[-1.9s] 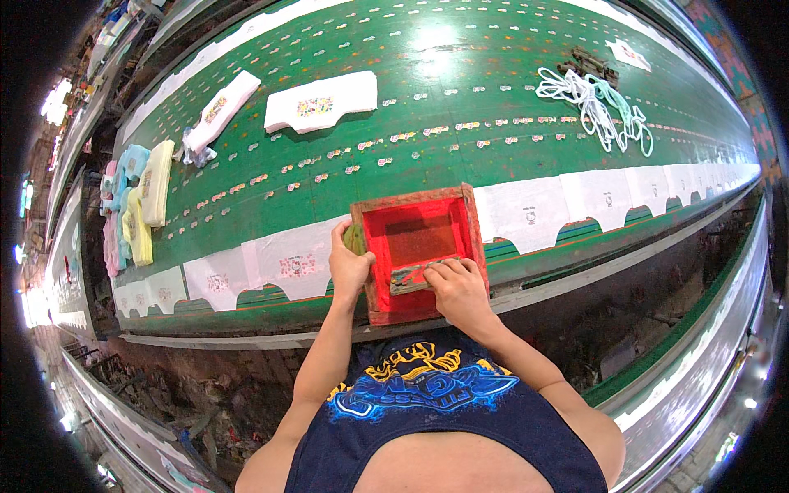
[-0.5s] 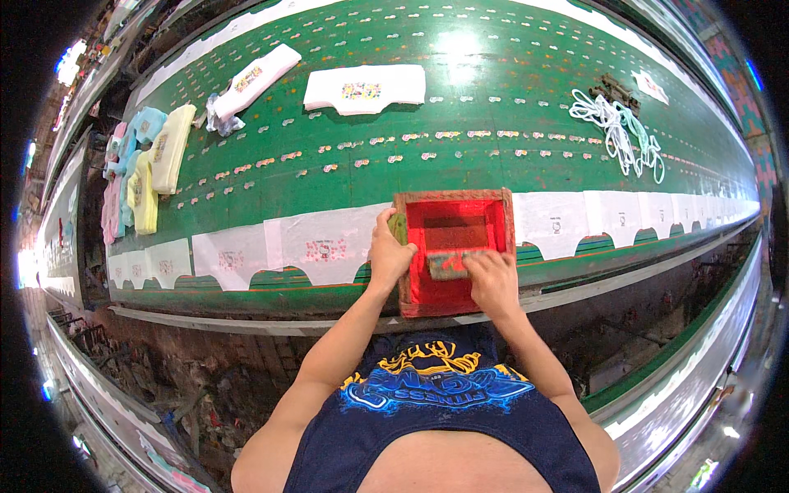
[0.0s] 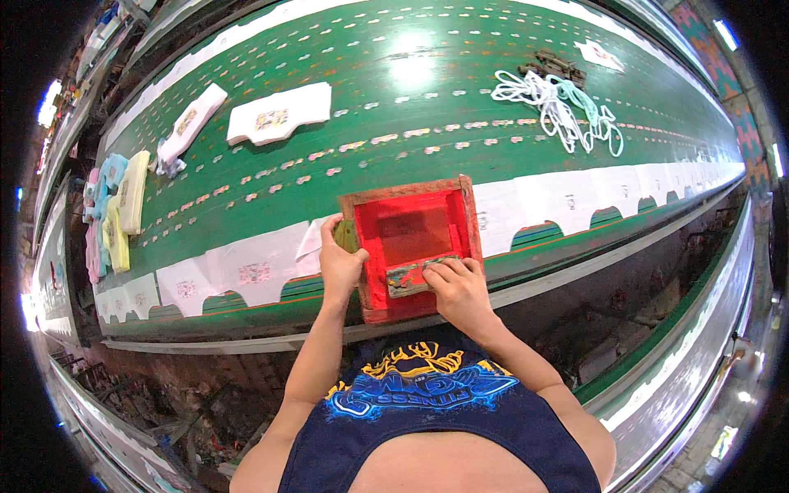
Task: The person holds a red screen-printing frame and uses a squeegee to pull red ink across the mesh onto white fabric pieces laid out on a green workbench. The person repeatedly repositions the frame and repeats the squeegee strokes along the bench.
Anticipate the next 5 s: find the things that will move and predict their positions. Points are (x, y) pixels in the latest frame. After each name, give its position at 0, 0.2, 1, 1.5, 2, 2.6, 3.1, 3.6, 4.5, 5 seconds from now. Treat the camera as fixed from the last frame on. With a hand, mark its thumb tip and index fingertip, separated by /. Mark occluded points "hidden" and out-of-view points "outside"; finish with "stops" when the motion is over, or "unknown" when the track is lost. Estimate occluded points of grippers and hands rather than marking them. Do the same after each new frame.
red wooden screen-printing frame: (413, 249) (462, 240) (477, 236) (478, 237) (479, 237) (544, 216) (558, 217) (561, 218) (559, 219) (598, 203)
ink-stained wooden squeegee: (422, 276) (475, 263) (496, 265) (494, 253) (489, 240) (559, 234) (579, 232) (575, 203) (579, 229) (618, 217)
left hand: (363, 250)/(339, 217) (413, 239)/(389, 208) (431, 234)/(409, 204) (431, 236)/(410, 205) (434, 234)/(412, 202) (507, 216)/(487, 185) (526, 213)/(509, 184) (529, 214)/(511, 184) (526, 214)/(509, 184) (574, 200)/(559, 172)
right hand: (435, 286)/(429, 275) (486, 274)/(480, 263) (507, 266)/(499, 259) (504, 255)/(498, 250) (500, 244)/(494, 236) (567, 243)/(563, 232) (586, 240)/(582, 230) (584, 208)/(580, 202) (585, 234)/(583, 225) (624, 225)/(621, 215)

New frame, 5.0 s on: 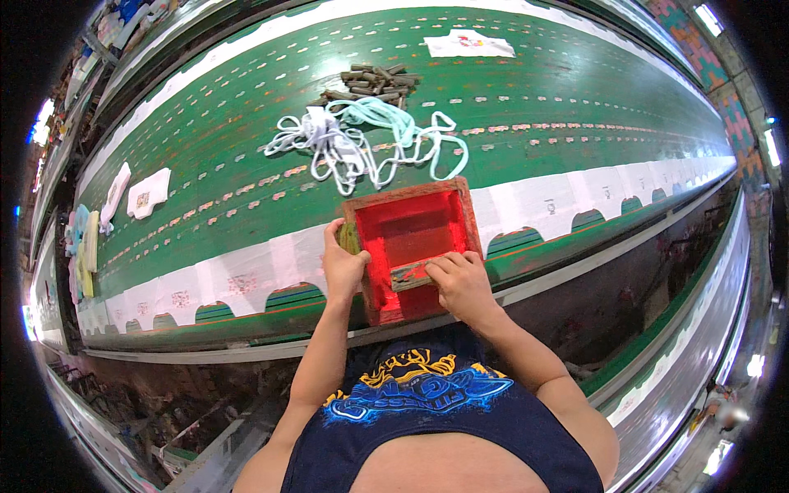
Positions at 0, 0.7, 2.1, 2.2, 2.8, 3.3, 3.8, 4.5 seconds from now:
red wooden screen-printing frame: (413, 250) (456, 245) (456, 250) (456, 250) (515, 224) (541, 223) stops
ink-stained wooden squeegee: (425, 272) (472, 265) (468, 243) (472, 254) (535, 242) (563, 238) (567, 241) (552, 233)
left hand: (364, 252)/(341, 221) (410, 243)/(388, 213) (411, 249)/(392, 217) (410, 248)/(391, 217) (476, 224)/(453, 191) (507, 220)/(487, 190) (511, 219)/(490, 190) (506, 198)/(488, 189)
right hand: (439, 282)/(429, 270) (483, 274)/(477, 262) (481, 249)/(472, 238) (484, 263)/(474, 249) (546, 252)/(540, 239) (571, 245)/(567, 236) (575, 244)/(570, 237) (561, 233)/(555, 231)

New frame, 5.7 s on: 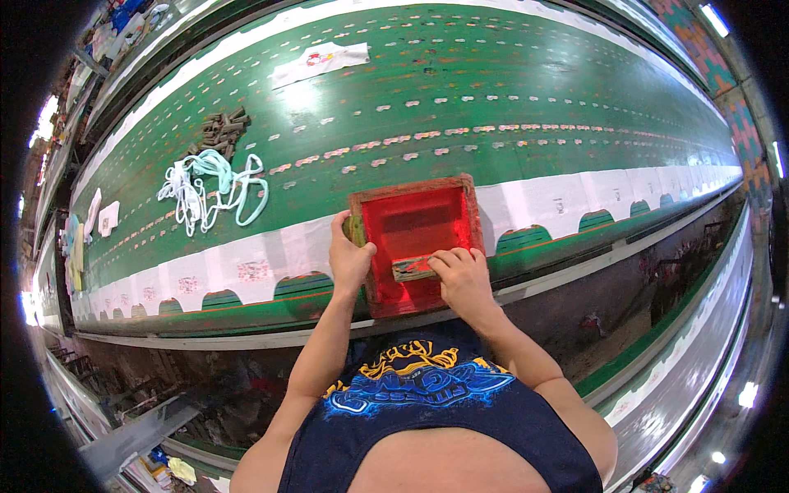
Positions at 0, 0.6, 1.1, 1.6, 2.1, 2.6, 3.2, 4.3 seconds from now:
red wooden screen-printing frame: (418, 245) (467, 240) (467, 239) (466, 240) (467, 240) (548, 218) stops
ink-stained wooden squeegee: (425, 266) (480, 259) (470, 206) (474, 220) (481, 261) (561, 236) (570, 237) (560, 193)
left hand: (370, 244)/(347, 213) (420, 236)/(399, 205) (423, 237)/(401, 206) (424, 236)/(402, 205) (422, 237)/(400, 206) (512, 214)/(495, 184) (515, 218)/(496, 188) (517, 216)/(501, 187)
right hand: (440, 274)/(433, 262) (491, 267)/(486, 256) (484, 213)/(478, 207) (488, 221)/(483, 218) (496, 268)/(486, 257) (572, 243)/(564, 232) (578, 244)/(573, 235) (573, 198)/(565, 191)

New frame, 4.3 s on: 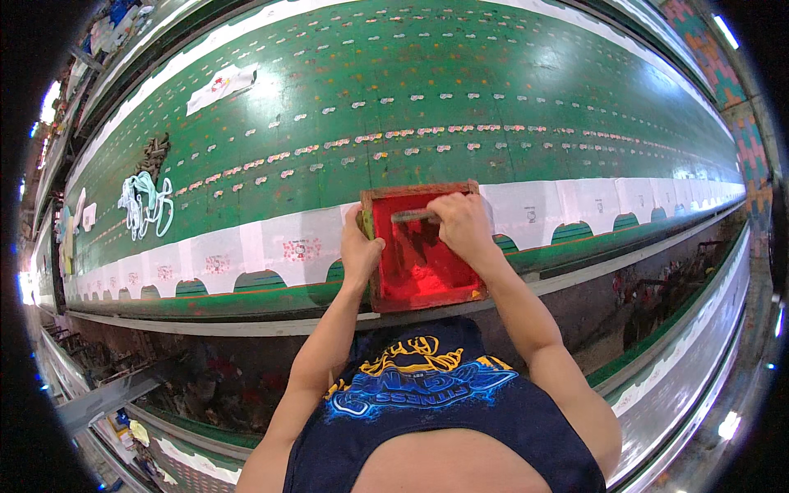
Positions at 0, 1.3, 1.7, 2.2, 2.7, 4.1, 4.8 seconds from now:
red wooden screen-printing frame: (424, 246) (524, 230) (520, 229) (522, 230) (522, 230) (585, 219) (586, 221)
ink-stained wooden squeegee: (425, 214) (537, 250) (538, 248) (536, 230) (542, 221) (606, 236) (610, 234)
left hand: (378, 238)/(360, 206) (487, 222)/(469, 190) (483, 223)/(465, 192) (486, 223)/(468, 192) (487, 220)/(470, 190) (561, 212)/(547, 185) (561, 214)/(547, 186)
right hand: (444, 221)/(433, 213) (547, 258)/(541, 247) (549, 257)/(543, 246) (544, 241)/(542, 231) (560, 225)/(552, 218) (613, 243)/(609, 234) (618, 238)/(614, 230)

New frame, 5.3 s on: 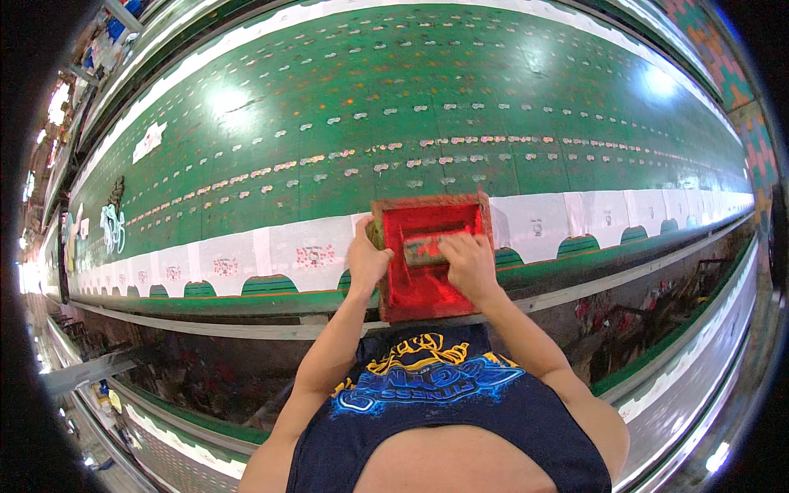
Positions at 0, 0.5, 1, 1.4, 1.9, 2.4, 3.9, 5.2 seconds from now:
red wooden screen-printing frame: (434, 256) (436, 255) (438, 254) (481, 239) (458, 248) (524, 236) (529, 241) (598, 229)
ink-stained wooden squeegee: (436, 249) (434, 220) (446, 281) (496, 269) (488, 278) (540, 262) (548, 264) (613, 249)
left hand: (389, 251)/(369, 217) (392, 249)/(373, 215) (391, 249)/(371, 216) (432, 241)/(409, 206) (412, 256)/(382, 226) (482, 233)/(461, 199) (492, 234)/(472, 201) (572, 222)/(559, 192)
right hand: (450, 256)/(442, 247) (448, 224)/(440, 218) (456, 289)/(450, 279) (507, 277)/(500, 266) (500, 288)/(492, 275) (550, 271)/(543, 260) (556, 266)/(551, 262) (620, 256)/(616, 246)

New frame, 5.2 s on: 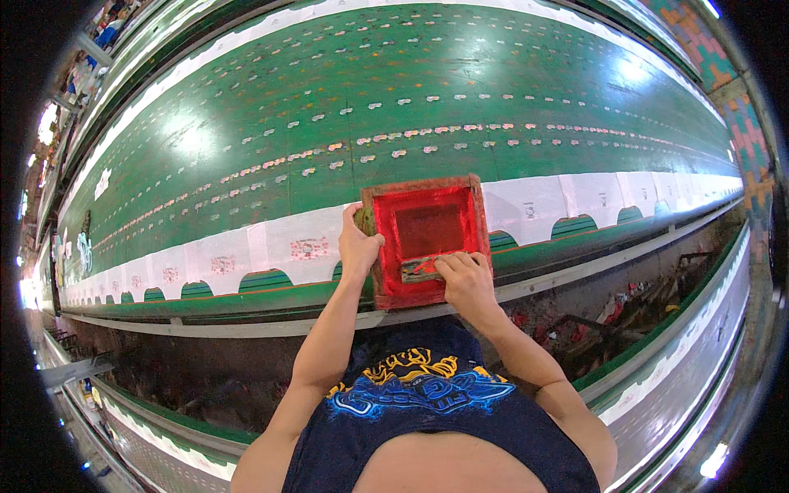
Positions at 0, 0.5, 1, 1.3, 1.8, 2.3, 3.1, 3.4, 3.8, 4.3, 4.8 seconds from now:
red wooden screen-printing frame: (427, 242) (426, 243) (430, 243) (429, 243) (429, 244) (431, 243) (521, 227) (522, 226) (522, 224) (527, 226) (531, 223)
ink-stained wooden squeegee: (434, 267) (435, 271) (438, 271) (430, 224) (429, 237) (440, 261) (541, 245) (544, 251) (531, 195) (533, 189) (548, 244)
left hand: (379, 236)/(358, 204) (379, 236)/(359, 205) (383, 239)/(362, 206) (381, 237)/(363, 206) (385, 238)/(366, 208) (381, 238)/(360, 207) (483, 222)/(463, 192) (485, 222)/(465, 191) (484, 219)/(465, 188) (490, 221)/(471, 189) (497, 217)/(479, 187)
right hand: (448, 277)/(439, 264) (446, 278)/(440, 269) (451, 277)/(442, 268) (443, 226)/(438, 226) (445, 239)/(439, 236) (450, 270)/(445, 259) (550, 252)/(545, 243) (554, 254)/(547, 247) (542, 202)/(536, 196) (543, 195)/(539, 192) (559, 251)/(555, 242)

